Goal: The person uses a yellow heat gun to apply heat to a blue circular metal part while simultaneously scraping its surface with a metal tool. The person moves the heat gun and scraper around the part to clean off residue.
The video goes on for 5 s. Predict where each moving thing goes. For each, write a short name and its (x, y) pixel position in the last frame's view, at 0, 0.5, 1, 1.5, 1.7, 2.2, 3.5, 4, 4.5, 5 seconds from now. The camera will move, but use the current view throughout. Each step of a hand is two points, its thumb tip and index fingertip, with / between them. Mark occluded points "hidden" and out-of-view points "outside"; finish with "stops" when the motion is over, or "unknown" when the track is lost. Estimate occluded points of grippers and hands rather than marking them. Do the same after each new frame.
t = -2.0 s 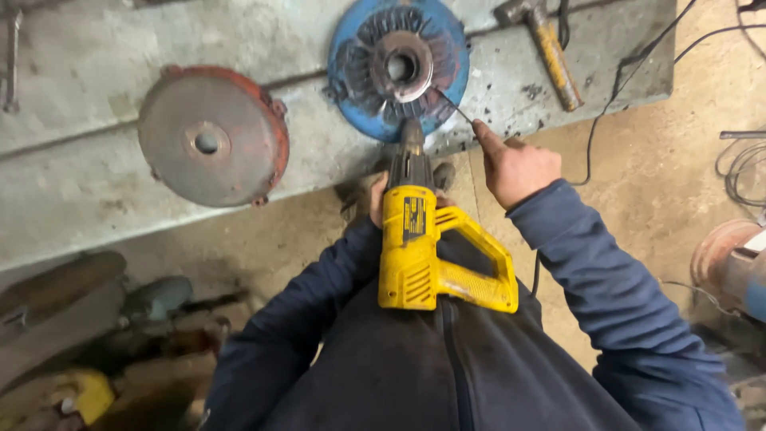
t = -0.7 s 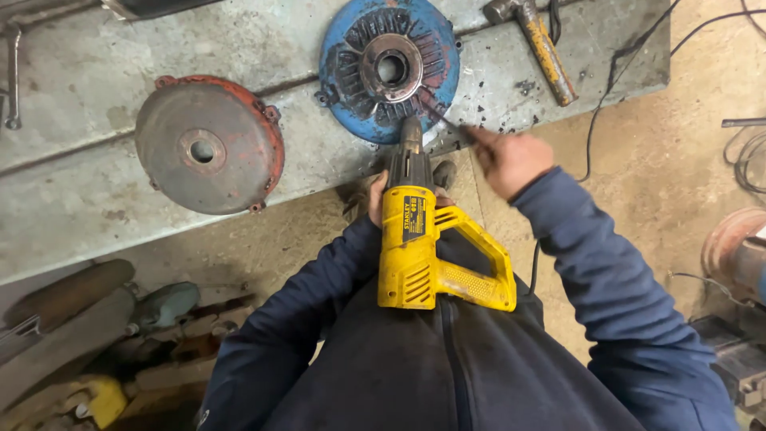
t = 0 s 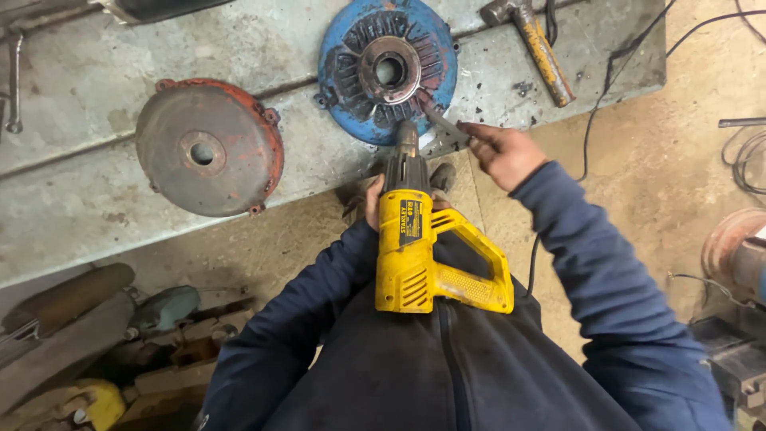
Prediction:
yellow heat gun: (406, 236) (405, 233) (403, 239) (398, 239) (393, 237) (395, 241) (384, 240) (393, 234) (373, 242) (390, 222)
scraping knife: (457, 132) (451, 136) (444, 144) (452, 126) (460, 137) (456, 134) (448, 124) (474, 143) (478, 187) (493, 158)
left hand: (377, 169)/(437, 192) (376, 169)/(435, 192) (378, 170)/(429, 180) (377, 171)/(431, 198) (371, 168)/(426, 196) (375, 170)/(424, 184) (372, 166)/(416, 180) (388, 161)/(430, 201) (398, 163)/(433, 213) (400, 152)/(441, 198)
right hand: (470, 142)/(458, 125) (471, 171)/(457, 143) (444, 194)/(446, 148) (466, 162)/(456, 133) (468, 165)/(459, 139) (462, 166)/(454, 135) (456, 165)/(454, 129) (474, 184)/(484, 144) (483, 210)/(493, 194) (491, 184)/(504, 164)

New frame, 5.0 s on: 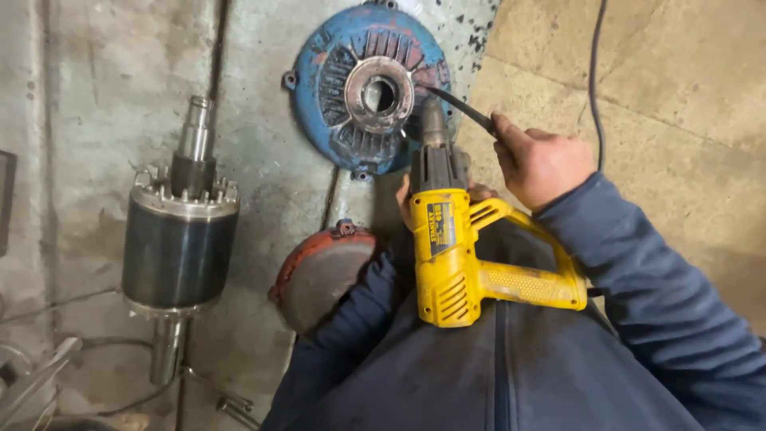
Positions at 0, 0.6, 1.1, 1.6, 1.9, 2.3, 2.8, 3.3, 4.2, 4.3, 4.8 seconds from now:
scraping knife: (475, 116) (455, 106) (428, 92) (435, 87) (427, 87) (433, 85) (432, 85) (467, 70) (443, 85) (453, 85) (431, 110)
right hand: (496, 140)/(492, 110) (476, 133)/(470, 102) (473, 96)/(438, 80) (478, 96)/(449, 74) (471, 100)/(453, 78) (478, 85)/(450, 69) (480, 99)/(460, 75) (495, 71)/(498, 54) (462, 88)/(483, 89) (464, 88)/(485, 89) (460, 117)/(462, 100)

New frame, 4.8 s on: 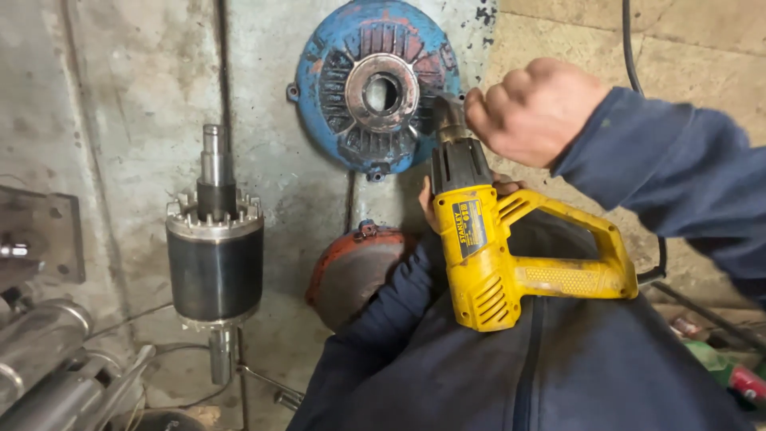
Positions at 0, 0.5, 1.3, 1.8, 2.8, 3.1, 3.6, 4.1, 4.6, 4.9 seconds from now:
yellow heat gun: (473, 238) (473, 240) (498, 221) (536, 211) (556, 198) (560, 196) (560, 209) (563, 201) (567, 187) (569, 192)
scraping knife: (457, 101) (492, 74) (553, 72) (477, 84) (451, 107) (465, 90) (479, 84) (490, 52) (461, 66) (454, 75)
left hand: (424, 174)/(501, 176) (419, 178)/(491, 181) (433, 165)/(509, 155) (456, 187)/(510, 151) (471, 178)/(509, 132) (475, 176)/(528, 136) (472, 187)/(526, 141) (471, 188)/(510, 145) (477, 177)/(532, 131) (479, 188)/(525, 142)
right hand: (490, 105)/(491, 87) (513, 81)/(535, 58) (586, 94)/(588, 59) (512, 83)/(493, 63) (506, 112)/(466, 105) (522, 103)/(483, 96) (519, 76)/(492, 66) (521, 36)/(493, 35) (497, 48)/(468, 57) (493, 47)/(462, 63)

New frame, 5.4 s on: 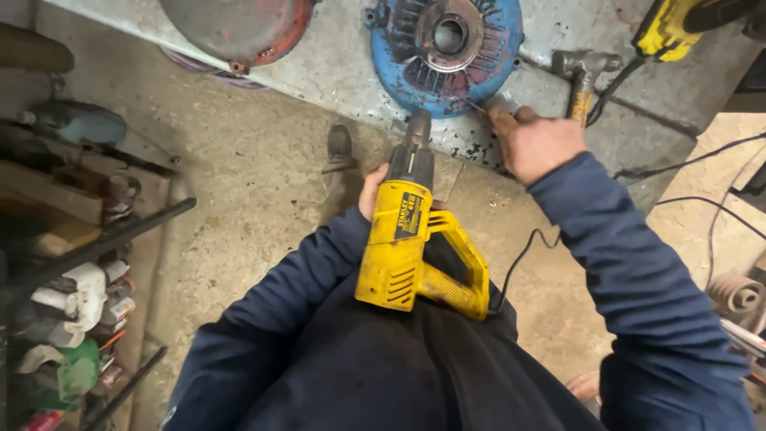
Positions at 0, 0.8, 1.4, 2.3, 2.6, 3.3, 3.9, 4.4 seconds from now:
yellow heat gun: (397, 230) (381, 221) (371, 214) stops
scraping knife: (482, 110) (466, 90) (458, 94) (458, 97) (469, 98) (455, 114) (459, 98) (472, 109)
left hand: (380, 162)/(433, 186) (374, 151)/(423, 185) (369, 142)/(416, 179) (381, 142)/(423, 181) (377, 140)/(420, 181) (375, 139)/(420, 177) (380, 142)/(423, 184) (374, 147)/(414, 174)
right hand: (504, 124)/(498, 102) (484, 107)/(488, 109) (479, 113)/(491, 100) (476, 117)/(485, 113) (481, 121)/(487, 109) (478, 129)/(484, 115) (483, 120)/(485, 113) (489, 136)/(480, 115)

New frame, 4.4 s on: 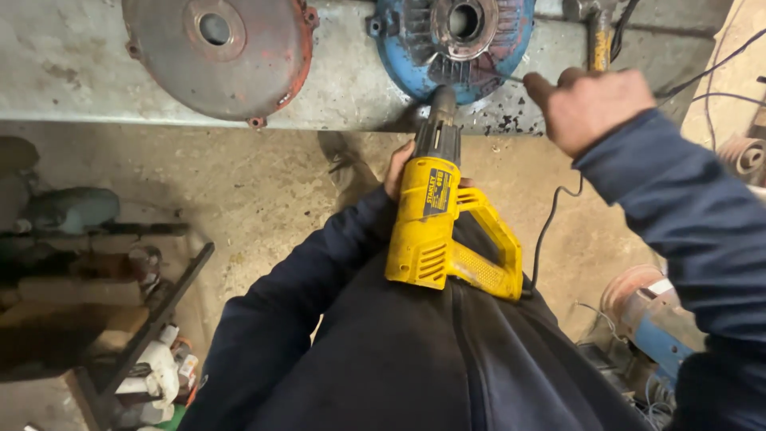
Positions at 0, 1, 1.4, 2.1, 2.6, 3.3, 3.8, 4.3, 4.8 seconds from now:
yellow heat gun: (425, 208) (423, 217) (411, 222) (409, 216) (407, 216) (402, 219) (396, 219) (398, 220) (391, 221)
scraping knife: (512, 78) (487, 111) (497, 122) (502, 121) (509, 115) (504, 136) (508, 135) (498, 136) (502, 127)
left hand: (408, 141)/(456, 157) (416, 142)/(464, 177) (416, 143)/(461, 167) (410, 138)/(456, 172) (412, 136)/(456, 174) (406, 140)/(448, 177) (393, 142)/(440, 187) (398, 137)/(445, 180) (396, 140)/(441, 175)
right hand: (539, 103)/(522, 81) (497, 148)/(494, 121) (507, 156)/(508, 128) (512, 147)/(512, 123) (515, 141)/(514, 122) (508, 164)/(508, 140) (508, 169)/(512, 139) (504, 174)/(510, 142) (513, 147)/(508, 129)

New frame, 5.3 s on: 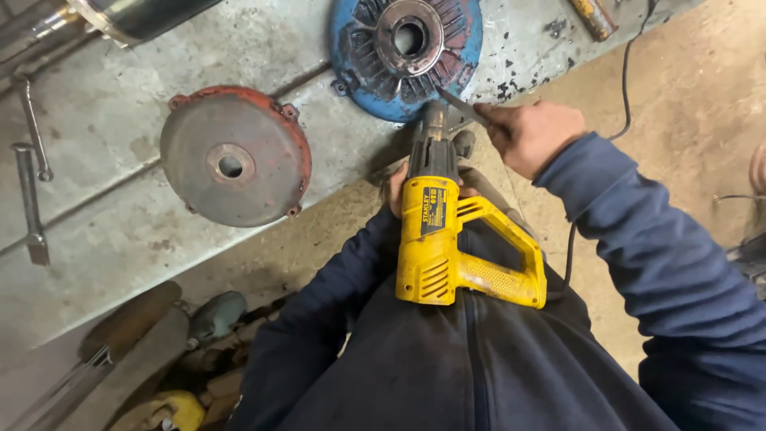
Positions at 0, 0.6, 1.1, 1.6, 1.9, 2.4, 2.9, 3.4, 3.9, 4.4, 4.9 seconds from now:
yellow heat gun: (429, 225) (432, 221) (430, 231) (435, 235) (438, 230) (446, 237) (497, 242) (495, 247) (482, 227) (461, 219) (467, 220)
scraping knife: (469, 111) (474, 111) (501, 109) (509, 119) (498, 111) (528, 106) (548, 93) (541, 86) (559, 112) (510, 101) (484, 103)
left hand: (401, 158)/(456, 165) (402, 156)/(456, 161) (399, 166)/(460, 179) (399, 170)/(458, 178) (409, 165)/(466, 180) (398, 185)/(453, 172) (446, 198)/(503, 185) (443, 208)/(490, 184) (435, 171)/(501, 172) (422, 163)/(484, 169) (421, 166)/(486, 170)
right hand: (493, 125)/(483, 105) (497, 125)/(487, 104) (523, 127)/(509, 104) (527, 129)/(515, 108) (511, 130)/(501, 104) (536, 124)/(532, 107) (553, 114)/(546, 127) (551, 103)/(544, 121) (572, 139)/(577, 117) (547, 105)/(539, 87) (503, 102)/(513, 88)

